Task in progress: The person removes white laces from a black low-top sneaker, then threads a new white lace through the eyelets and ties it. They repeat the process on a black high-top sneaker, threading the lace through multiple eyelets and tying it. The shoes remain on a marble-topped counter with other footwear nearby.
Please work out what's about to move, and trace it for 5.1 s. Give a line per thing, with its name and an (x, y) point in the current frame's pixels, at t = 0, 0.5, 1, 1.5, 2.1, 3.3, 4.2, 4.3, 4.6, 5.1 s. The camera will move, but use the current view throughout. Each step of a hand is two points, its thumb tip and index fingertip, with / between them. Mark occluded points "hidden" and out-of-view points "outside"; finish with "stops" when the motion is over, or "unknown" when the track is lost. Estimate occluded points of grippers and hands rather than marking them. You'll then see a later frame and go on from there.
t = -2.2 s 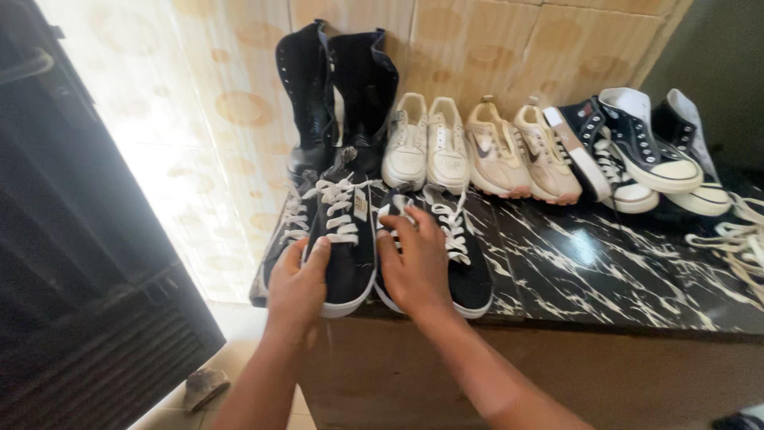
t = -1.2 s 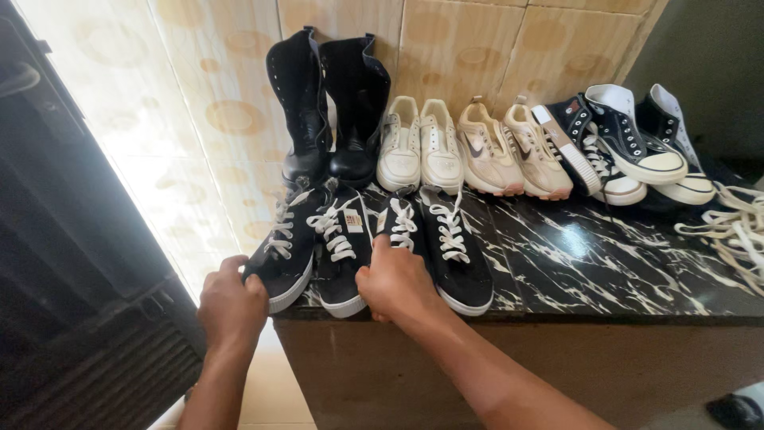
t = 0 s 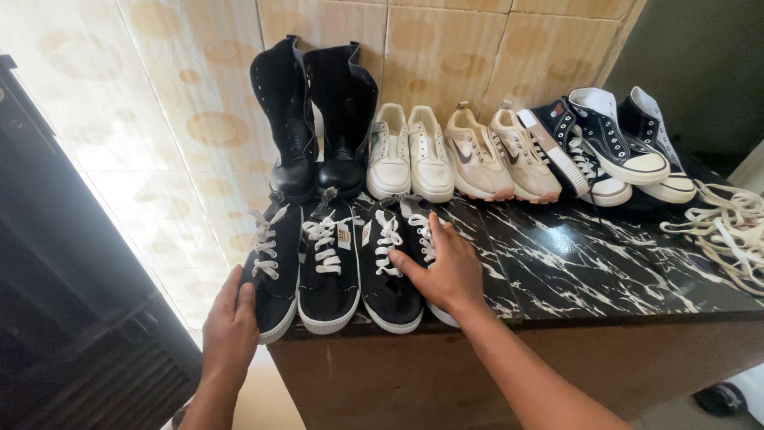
black low-top sneaker: (432, 253) (427, 251) (432, 260) (578, 156) stops
black high-top sneaker with brown-striped sole: (553, 143) (553, 143) (553, 143) (553, 143) (553, 143) (553, 143) (553, 143) (553, 143) (553, 151) (560, 180)
left hand: (247, 285)/(236, 270) (238, 275)/(219, 263) (235, 291)/(200, 286) (339, 344)/(242, 290) (333, 309)/(270, 270) (544, 214)/(542, 198) (536, 204)/(534, 193) (534, 203)/(532, 194) (536, 205)/(533, 198) (569, 193)/(526, 174)
right hand: (393, 258)/(436, 215) (394, 247)/(435, 208) (450, 249)/(472, 232) (390, 339)/(443, 245) (430, 278)/(467, 248) (558, 219)/(549, 215) (579, 183)/(562, 198) (585, 183)/(560, 201) (575, 176)/(559, 187) (593, 231)/(571, 238)

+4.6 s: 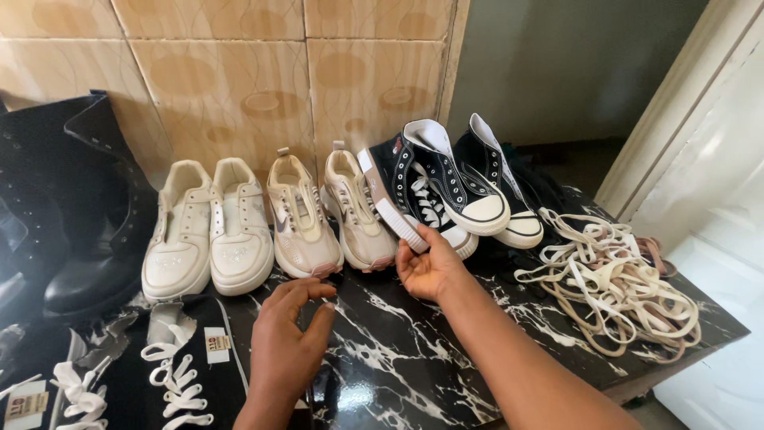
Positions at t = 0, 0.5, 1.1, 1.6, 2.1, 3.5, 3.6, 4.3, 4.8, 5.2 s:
black high-top sneaker with brown-striped sole: (392, 191) (382, 246) (373, 331) (391, 354) (401, 319) stops
white shoelace: hidden hidden hidden hidden hidden (699, 225) (694, 217) (692, 237) (690, 205) (634, 185)
left hand: (327, 308)/(326, 294) (368, 285)/(324, 253) (367, 365)/(330, 310) (384, 362)/(353, 324) (533, 319)/(522, 277) (703, 244)/(677, 199) (661, 238)/(644, 215) (664, 231)/(644, 226) (721, 208)/(695, 218) (630, 164)/(627, 162)
right hand: (418, 221)/(402, 236) (406, 329)/(388, 336) (442, 413)/(438, 379) (449, 414)/(452, 396) (590, 330)/(578, 325) (734, 197)/(706, 199) (745, 190)/(717, 193) (737, 194)/(721, 199) (707, 232)/(691, 201) (677, 222)/(657, 226)

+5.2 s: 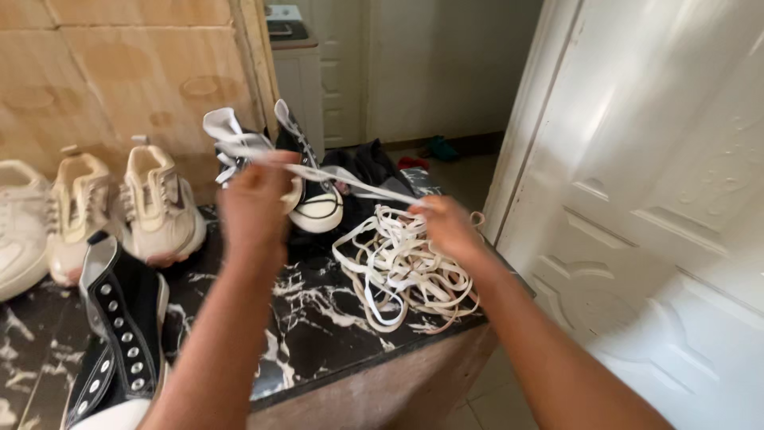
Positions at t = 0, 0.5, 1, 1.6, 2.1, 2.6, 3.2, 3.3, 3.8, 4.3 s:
black high-top sneaker with brown-striped sole: (122, 334) (122, 334) (122, 334) (122, 334) (122, 334) (122, 334) (122, 334) (117, 340) (99, 346) (104, 344)
white shoelace: (346, 182) (339, 234) (273, 217) (214, 337) (132, 325) (107, 386) (131, 370) (140, 364) (148, 358) (182, 347)
left hand: (280, 161)/(292, 160) (230, 231)/(197, 210) (173, 238)/(202, 243) (170, 341)/(161, 269) (83, 371)/(128, 359) outside/(16, 381) outside/(3, 421) outside/(4, 422) outside outside/(20, 416)
right hand: (425, 216)/(416, 220) (420, 162)/(391, 174) (375, 191)/(366, 199) (204, 299)/(206, 289) (200, 237)/(197, 208) (22, 366)/(32, 354) (34, 423)/(56, 409) (34, 427)/(56, 415) outside/(25, 408) (53, 392)/(80, 388)

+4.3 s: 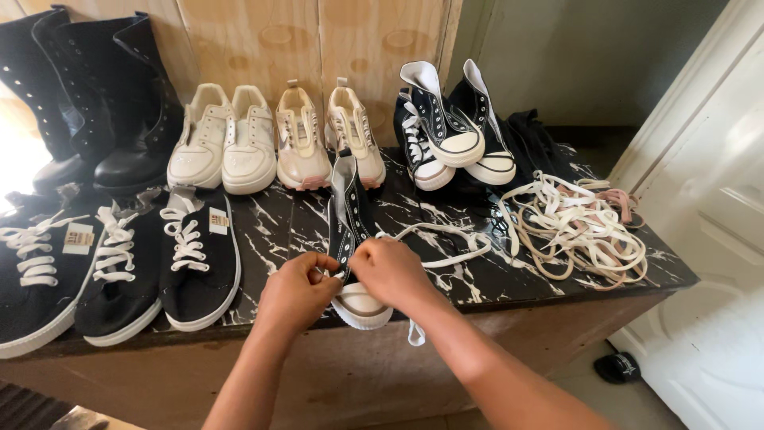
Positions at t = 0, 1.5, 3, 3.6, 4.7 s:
white shoelace: (439, 245) (397, 253) (389, 265) (379, 265) (378, 256)
left hand: (335, 284)/(330, 271) (357, 267)/(355, 253) (372, 275)/(368, 255) (353, 170)/(361, 158) (363, 215)/(374, 232)
right hand: (354, 258)/(361, 262) (390, 221)/(394, 222) (366, 199)/(359, 206) (362, 201)/(349, 197) (362, 197)/(382, 180)

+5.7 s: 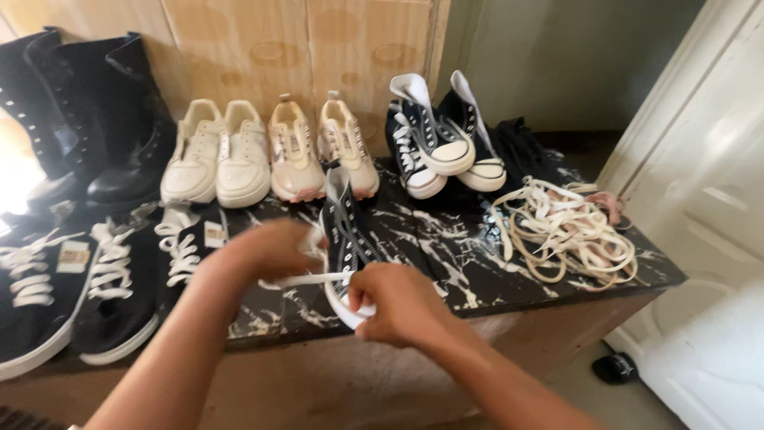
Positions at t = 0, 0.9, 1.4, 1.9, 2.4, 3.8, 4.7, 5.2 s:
white shoelace: (304, 275) (287, 222) (324, 256) (343, 228) (400, 206) (386, 256) (369, 264) (368, 257)
left hand: (316, 263)/(319, 252) (233, 157)/(239, 144) (318, 251)/(311, 276) (348, 203)/(319, 219) (425, 129)/(406, 123) (350, 261)/(325, 259) (327, 262)/(323, 252) (328, 261)/(323, 252)
right hand: (360, 333)/(359, 308) (358, 333)/(360, 310) (360, 333)/(364, 305) (366, 291)/(373, 274) (395, 211)/(392, 214) (379, 199)/(363, 184) (348, 266)/(345, 257) (348, 262)/(349, 254)

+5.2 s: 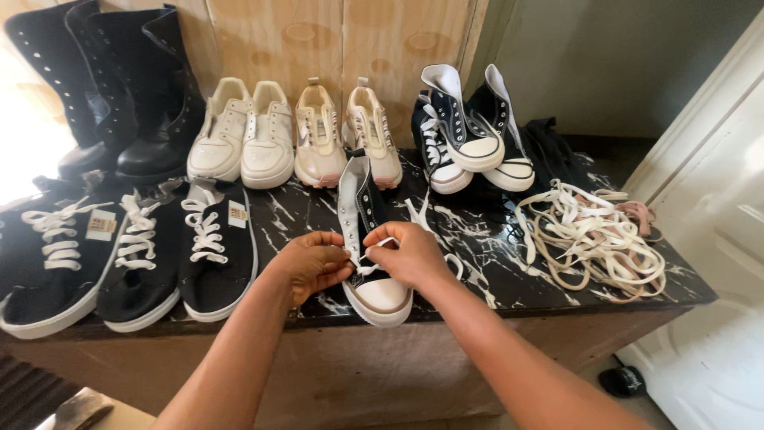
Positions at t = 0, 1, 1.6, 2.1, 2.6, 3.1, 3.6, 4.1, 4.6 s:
white shoelace: (388, 251) (326, 255) (354, 258) (342, 263) (351, 262) (402, 251) (406, 244) (350, 252) (353, 267)
left hand: (347, 252)/(342, 243) (133, 234)/(137, 217) (275, 235)/(270, 232) (322, 262)/(325, 235) (333, 269)/(329, 263) (384, 224)/(389, 213) (392, 193)/(394, 217) (356, 199)/(360, 193) (356, 231)/(361, 221)
right hand: (369, 254)/(369, 246) (396, 246)/(392, 212) (398, 264)/(411, 242) (375, 253)/(389, 220) (398, 239)/(402, 232) (434, 237)/(433, 223) (425, 215)/(414, 207) (369, 257)/(355, 245) (396, 225)/(393, 219)

